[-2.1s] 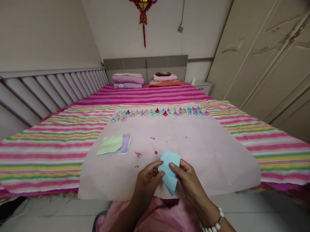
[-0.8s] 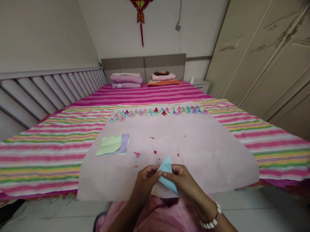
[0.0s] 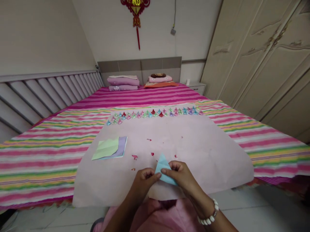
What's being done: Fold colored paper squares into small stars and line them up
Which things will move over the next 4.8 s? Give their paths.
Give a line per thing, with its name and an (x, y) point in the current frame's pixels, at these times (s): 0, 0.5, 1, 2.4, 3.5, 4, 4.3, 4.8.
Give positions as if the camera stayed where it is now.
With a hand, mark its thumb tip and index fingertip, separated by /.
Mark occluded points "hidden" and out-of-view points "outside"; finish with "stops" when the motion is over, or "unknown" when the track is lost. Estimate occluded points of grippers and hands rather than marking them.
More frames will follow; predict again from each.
left hand: (162, 173)/(158, 181) (158, 172)/(157, 179) (160, 172)/(160, 180) (165, 170)/(164, 163) (160, 173)/(163, 161) (161, 169)/(163, 163) (156, 164)/(160, 164) (164, 172)/(165, 169)
right hand: (161, 170)/(168, 173) (170, 159)/(167, 167) (168, 164)/(167, 169) (163, 169)/(160, 167) (168, 173)/(158, 163) (169, 167)/(165, 165) (170, 165)/(165, 161) (162, 171)/(166, 173)

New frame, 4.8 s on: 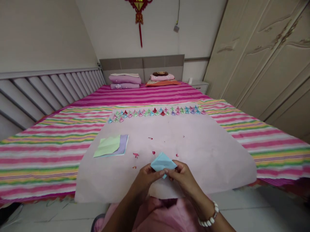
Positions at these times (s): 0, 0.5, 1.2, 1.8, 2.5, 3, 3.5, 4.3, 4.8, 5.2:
light blue paper square: (163, 164) (163, 167) (162, 166) (163, 168) (161, 166) (164, 167) (165, 165) (166, 168) (163, 172) (162, 171)
left hand: (165, 171)/(166, 168) (161, 163)/(162, 162) (163, 170)/(165, 170) (160, 174)/(167, 171) (163, 167)/(163, 167) (158, 163)/(161, 169) (168, 172)/(166, 167) (163, 174)/(163, 165) (162, 172)/(165, 173) (163, 172)/(163, 167)
right hand: (164, 170)/(167, 172) (160, 174)/(168, 179) (160, 175)/(166, 181) (171, 165)/(170, 180) (164, 166)/(168, 176) (164, 167)/(167, 173) (165, 166)/(166, 170) (167, 172)/(168, 153) (164, 172)/(164, 173) (165, 169)/(167, 172)

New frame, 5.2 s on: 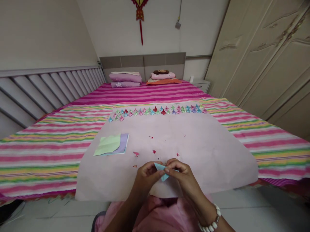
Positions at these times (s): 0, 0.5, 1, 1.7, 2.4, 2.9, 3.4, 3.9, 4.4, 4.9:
left hand: (164, 171)/(163, 166) (159, 164)/(158, 174) (160, 165)/(163, 177) (160, 166)/(164, 173) (160, 167)/(159, 176) (162, 169)/(160, 164) (163, 172)/(161, 159) (161, 171)/(162, 161) (163, 173)/(162, 160) (164, 173)/(165, 160)
right hand: (165, 169)/(168, 172) (166, 167)/(169, 171) (167, 165)/(167, 171) (168, 164)/(167, 172) (164, 171)/(164, 170) (166, 168)/(167, 171) (165, 171)/(163, 175) (166, 173)/(159, 172) (166, 177)/(159, 170) (168, 173)/(162, 166)

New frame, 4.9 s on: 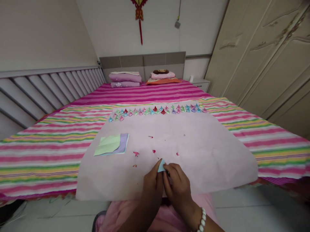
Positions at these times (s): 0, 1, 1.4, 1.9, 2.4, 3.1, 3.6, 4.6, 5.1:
light blue paper square: (162, 166) (161, 168) (161, 169) (162, 173) (160, 170) (160, 171) (166, 173) (160, 168) (159, 166)
left hand: (163, 173)/(164, 160) (159, 173)/(160, 159) (160, 174)/(163, 162) (162, 177)/(170, 165) (162, 173)/(167, 168) (161, 173)/(166, 167) (165, 183)/(162, 163) (161, 171)/(160, 173) (161, 170)/(160, 173)
right hand: (167, 173)/(162, 166) (167, 175)/(163, 177) (167, 176)/(161, 171) (168, 178)/(164, 170) (167, 174)/(162, 169) (167, 175)/(161, 170) (171, 167)/(168, 166) (167, 166)/(164, 166) (162, 173)/(164, 178)

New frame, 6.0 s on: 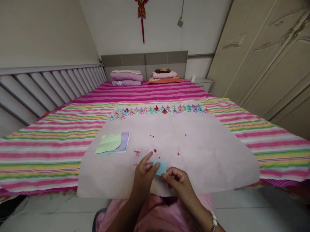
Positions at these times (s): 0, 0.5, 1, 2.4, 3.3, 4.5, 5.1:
light blue paper square: (160, 168) (160, 172) (163, 167) (164, 168) (165, 171) (163, 168) (167, 173)
left hand: (161, 163)/(156, 154) (160, 163)/(161, 166) (161, 169)/(152, 168) (164, 172)/(162, 171) (162, 175)/(163, 167) (165, 173)/(164, 164) (164, 172)/(164, 178)
right hand: (162, 173)/(165, 180) (159, 177)/(163, 186) (165, 174)/(163, 163) (168, 174)/(167, 173) (167, 174)/(167, 170) (168, 168)/(169, 173) (169, 167)/(169, 175)

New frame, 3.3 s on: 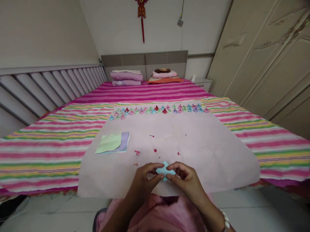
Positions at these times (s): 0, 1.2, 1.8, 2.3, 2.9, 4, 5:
left hand: (163, 174)/(164, 167) (165, 173)/(164, 164) (164, 172)/(164, 178) (163, 171)/(165, 173) (165, 171)/(169, 170) (165, 175)/(166, 175) (163, 169)/(161, 168)
right hand: (167, 174)/(168, 170) (168, 167)/(169, 172) (169, 167)/(169, 175) (165, 172)/(163, 169) (166, 170)/(159, 166) (168, 166)/(166, 165) (164, 171)/(163, 168)

